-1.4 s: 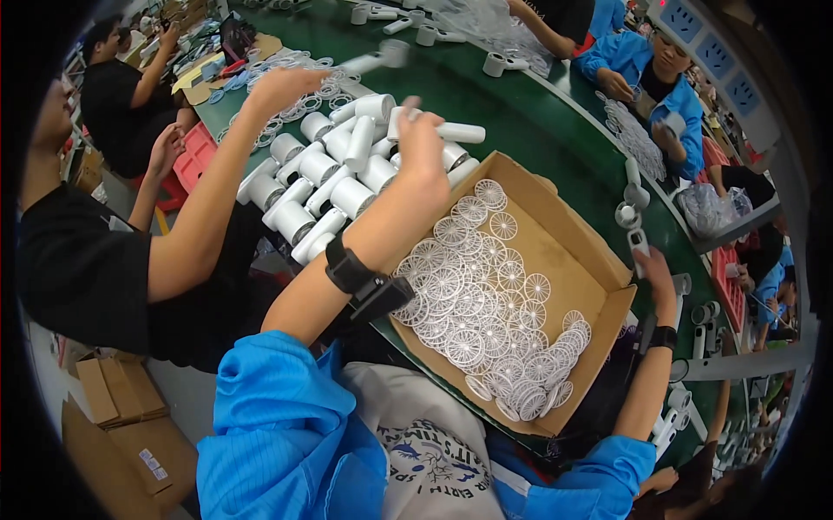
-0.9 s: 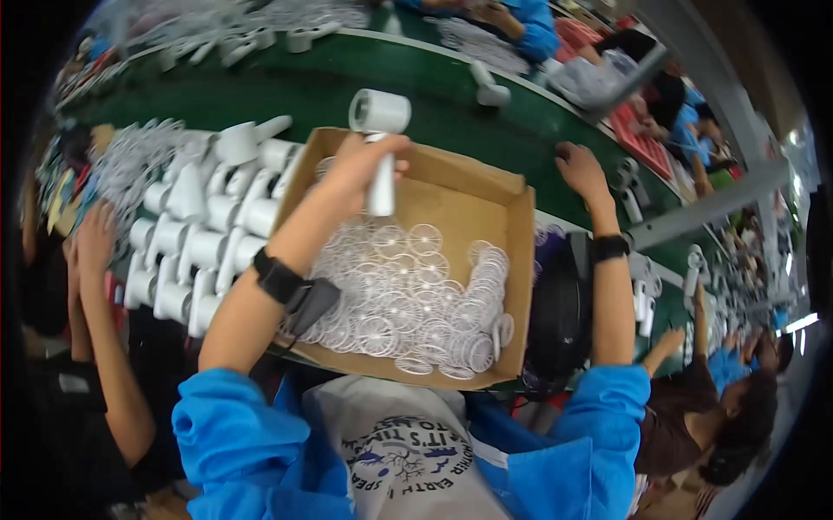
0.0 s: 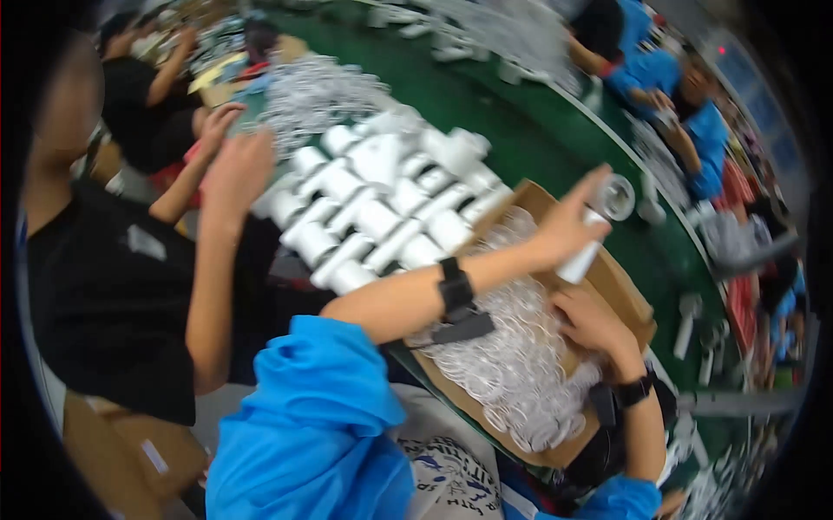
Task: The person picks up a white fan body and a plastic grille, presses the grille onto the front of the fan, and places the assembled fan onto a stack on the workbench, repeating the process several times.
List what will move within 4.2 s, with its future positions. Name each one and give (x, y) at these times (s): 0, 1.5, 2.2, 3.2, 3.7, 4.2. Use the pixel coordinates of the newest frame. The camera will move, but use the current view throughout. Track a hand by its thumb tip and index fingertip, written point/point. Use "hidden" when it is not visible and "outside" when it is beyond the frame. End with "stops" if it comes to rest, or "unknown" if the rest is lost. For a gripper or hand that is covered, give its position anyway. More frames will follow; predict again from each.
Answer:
white handheld fan body: (599, 224) (599, 202) (613, 213) (591, 215) (607, 234) (609, 234)
round white plastic grille: hidden (622, 223) (625, 244) (627, 239) (634, 231) (635, 229)
left hand: (596, 221)/(597, 159) (609, 233)/(587, 147) (614, 236)/(601, 141) (597, 230)/(589, 166) (602, 249)/(613, 187) (604, 252)/(614, 186)
right hand: (560, 328)/(551, 307) (622, 226)/(626, 214) (625, 244)/(618, 224) (606, 251)/(617, 238) (606, 247)/(623, 230) (607, 248)/(624, 231)

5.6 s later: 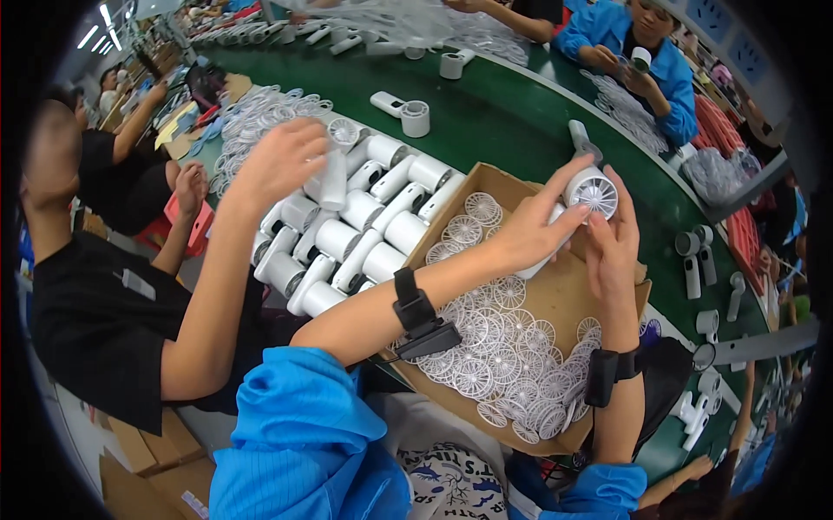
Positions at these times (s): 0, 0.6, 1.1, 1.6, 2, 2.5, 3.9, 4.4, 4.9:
white handheld fan body: (573, 214) (431, 148) (372, 165) (334, 178) stops
round white plastic grille: (595, 198) (462, 149) (398, 151) (352, 155) stops
white handheld fan body: hidden hidden (680, 247) (682, 206) (526, 172) (521, 176) (549, 183) (567, 221) (566, 223)
round white plastic grille: hidden hidden hidden hidden hidden (493, 307) (587, 210) (597, 207) (598, 210)
left hand: (586, 217)/(584, 157) (468, 179)/(450, 110) (377, 153)/(357, 129) (582, 177)/(555, 180) (562, 174)/(537, 145) (551, 177)/(524, 133) (561, 180)/(546, 144) (527, 163)/(567, 235) (524, 165)/(556, 242)
right hand: (594, 211)/(605, 170) (660, 225)/(660, 209) (676, 268)/(685, 264) (684, 212)/(674, 218) (512, 309)/(513, 275) (508, 292)/(505, 274) (574, 229)/(583, 201) (571, 232)/(588, 200) (568, 235)/(586, 206)

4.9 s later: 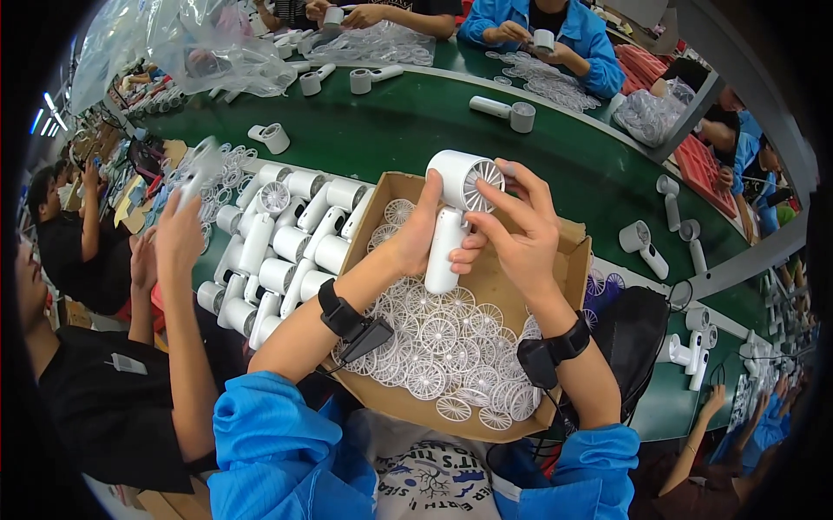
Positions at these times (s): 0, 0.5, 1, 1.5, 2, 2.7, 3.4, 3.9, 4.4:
white handheld fan body: (454, 208) (444, 224) (470, 217) (468, 219) (348, 186) (284, 231) stops
round white plastic grille: (484, 186) (482, 202) (491, 195) (496, 199) (373, 177) hidden hidden (306, 212) (306, 212)
white handheld fan body: (640, 244) (640, 244) (640, 244) (640, 244) (640, 244) (629, 224) (493, 163) (448, 182) (411, 182)
left hand: (417, 164)/(467, 227) (447, 169)/(480, 241) (490, 193)/(493, 158) (506, 228)/(500, 170) (373, 189)/(372, 123) (477, 263)/(483, 241) (489, 217)/(498, 212) (460, 180)/(472, 172) (428, 169)/(388, 150)
right hand: (473, 218)/(481, 185) (484, 215)/(494, 164) (511, 191)/(515, 162) (526, 188)/(518, 168) (475, 244)/(467, 232) (632, 204)/(634, 194) (498, 196)/(510, 161) (450, 228)/(460, 189) (463, 266)/(468, 245)

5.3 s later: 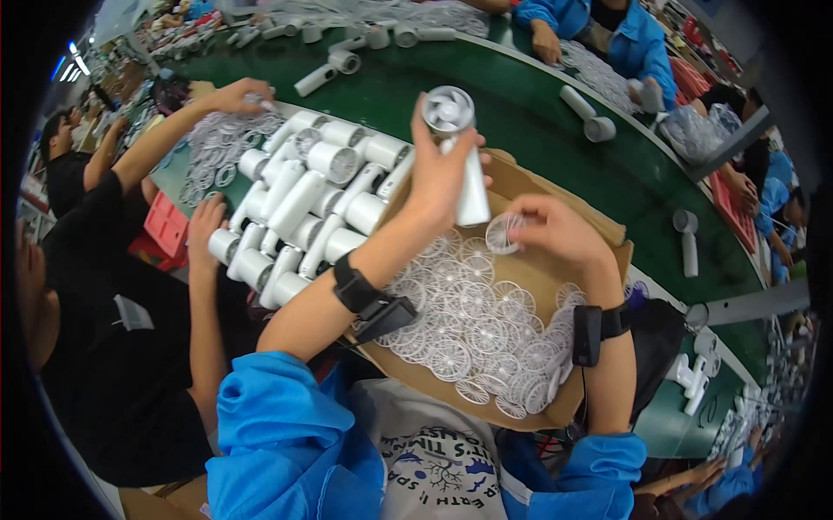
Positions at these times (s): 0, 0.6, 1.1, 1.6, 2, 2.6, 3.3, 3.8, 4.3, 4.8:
white handheld fan body: (458, 146) (495, 162) (483, 157) (511, 180) (504, 186) (513, 185) (371, 182) (343, 200) stops
round white plastic grille: (505, 234) (541, 172) (537, 161) (526, 161) (521, 161) (524, 162) (393, 171) (378, 189) stops
left hand: (477, 139)/(434, 107) (518, 181)/(472, 91) (501, 163)/(468, 105) (512, 188)/(505, 122) (515, 198)/(507, 129) (514, 170)/(515, 134) (380, 200)/(368, 150) (497, 243)/(498, 202) (505, 201)/(505, 192) (505, 208)/(500, 202)
right hand: (507, 252)/(501, 239) (544, 178)/(547, 154) (528, 185)/(534, 151) (518, 189)/(530, 155) (519, 185)/(523, 156) (529, 171)/(530, 134) (659, 170)/(660, 163) (646, 243)/(654, 232) (528, 252)/(525, 241) (456, 267)/(458, 261)

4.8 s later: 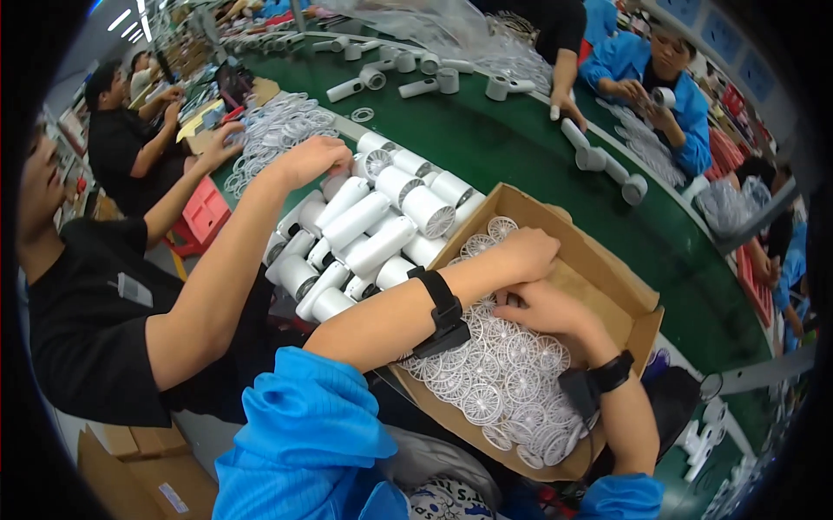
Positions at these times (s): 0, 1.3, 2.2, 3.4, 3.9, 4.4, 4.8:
left hand: (551, 259)/(545, 253) (541, 250)/(544, 243) (559, 269)/(556, 255) (539, 190)/(546, 187) (534, 154)/(548, 168) (564, 210)/(569, 215) (565, 218)/(570, 212)
right hand: (499, 310)/(501, 304) (727, 348)/(731, 337) (716, 295)/(711, 295) (659, 221)/(645, 219) (673, 240)/(664, 238) (608, 240)/(605, 243) (609, 226)/(614, 240)

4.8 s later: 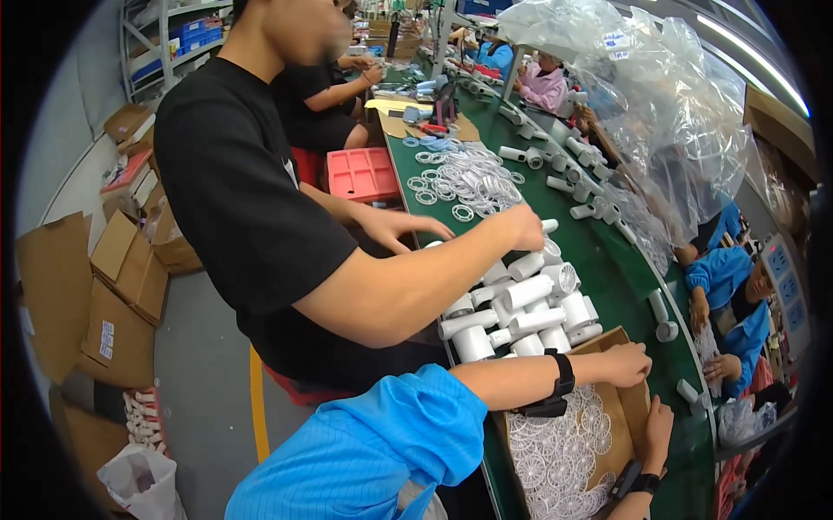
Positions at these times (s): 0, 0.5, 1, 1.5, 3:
left hand: (638, 374)/(642, 372) (631, 377)/(640, 372) (628, 380)/(642, 375) (631, 383)/(640, 377) (636, 392)/(640, 387)
right hand: (657, 397)/(653, 410) (648, 394)/(652, 393) (644, 390)/(650, 391) (641, 397)/(645, 396) (622, 397)/(625, 396)

